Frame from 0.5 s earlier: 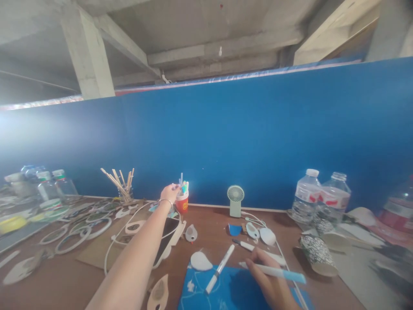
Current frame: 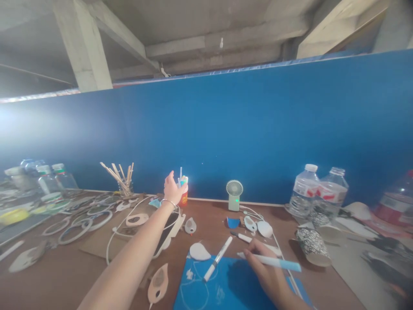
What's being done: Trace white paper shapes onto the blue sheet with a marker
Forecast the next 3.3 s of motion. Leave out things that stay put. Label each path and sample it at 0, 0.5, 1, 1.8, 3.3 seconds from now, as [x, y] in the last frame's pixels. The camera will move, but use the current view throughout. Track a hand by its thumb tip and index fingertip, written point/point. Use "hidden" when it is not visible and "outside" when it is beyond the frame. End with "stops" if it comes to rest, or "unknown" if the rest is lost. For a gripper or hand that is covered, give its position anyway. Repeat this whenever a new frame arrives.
white marker with light blue end: [269, 261] [271, 263] [271, 273] [256, 291] [254, 291]
white teardrop paper shape: [199, 251] [200, 247] [215, 260] [219, 268] [231, 280]
slim white pen: [218, 258] [218, 258] [218, 258] [218, 258] [205, 235]
left hand: [186, 184]/[180, 173] [200, 261]/[203, 228] [218, 276]/[217, 248] [221, 286]/[223, 252] [205, 259]/[199, 264]
right hand: [246, 248]/[253, 260] [246, 250]/[253, 262] [247, 245]/[242, 243] [234, 295]/[244, 266] [244, 292]/[244, 272]

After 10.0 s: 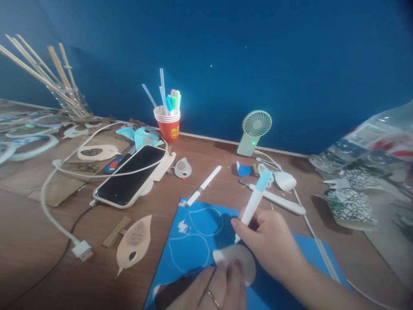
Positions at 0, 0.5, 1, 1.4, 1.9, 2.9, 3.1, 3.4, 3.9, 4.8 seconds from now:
white marker with light blue end: [253, 205] [262, 199] [409, 271] outside outside outside outside outside outside outside
right hand: [235, 218]/[242, 236] [241, 210]/[248, 226] [277, 243]/[274, 244] outside [241, 308]/[230, 306] [257, 308]/outside [255, 305]/outside [249, 300]/[244, 308] [265, 300]/outside [287, 301]/outside

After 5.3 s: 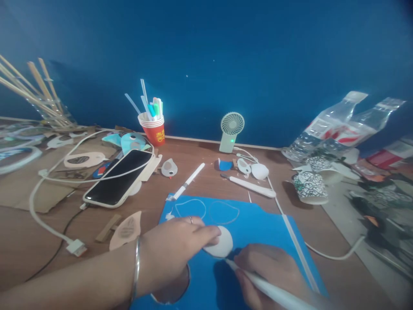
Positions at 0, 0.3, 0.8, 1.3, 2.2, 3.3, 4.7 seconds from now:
white marker with light blue end: [277, 293] [292, 288] [300, 269] [292, 256] [263, 211] [269, 208] [251, 201]
left hand: [180, 252]/[215, 242] [184, 252]/[217, 243] [182, 253]/[216, 242] [179, 254]/[216, 243] [200, 257]/[219, 248] [206, 259]/[222, 251] [207, 273]/[220, 262]
right hand: [242, 266]/[239, 275] [247, 259]/[248, 271] [248, 246]/[252, 261] [247, 246]/[250, 260] [237, 217]/[238, 224] [242, 218]/[243, 216] [234, 212]/[234, 220]

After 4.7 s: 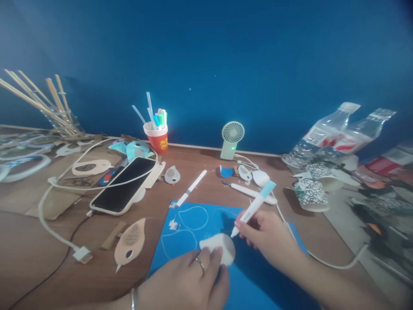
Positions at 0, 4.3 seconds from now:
white marker with light blue end: [253, 208] [189, 226]
left hand: [211, 282]/[224, 270] [240, 282]/[240, 281]
right hand: [237, 220]/[237, 228] [183, 252]/[196, 256]

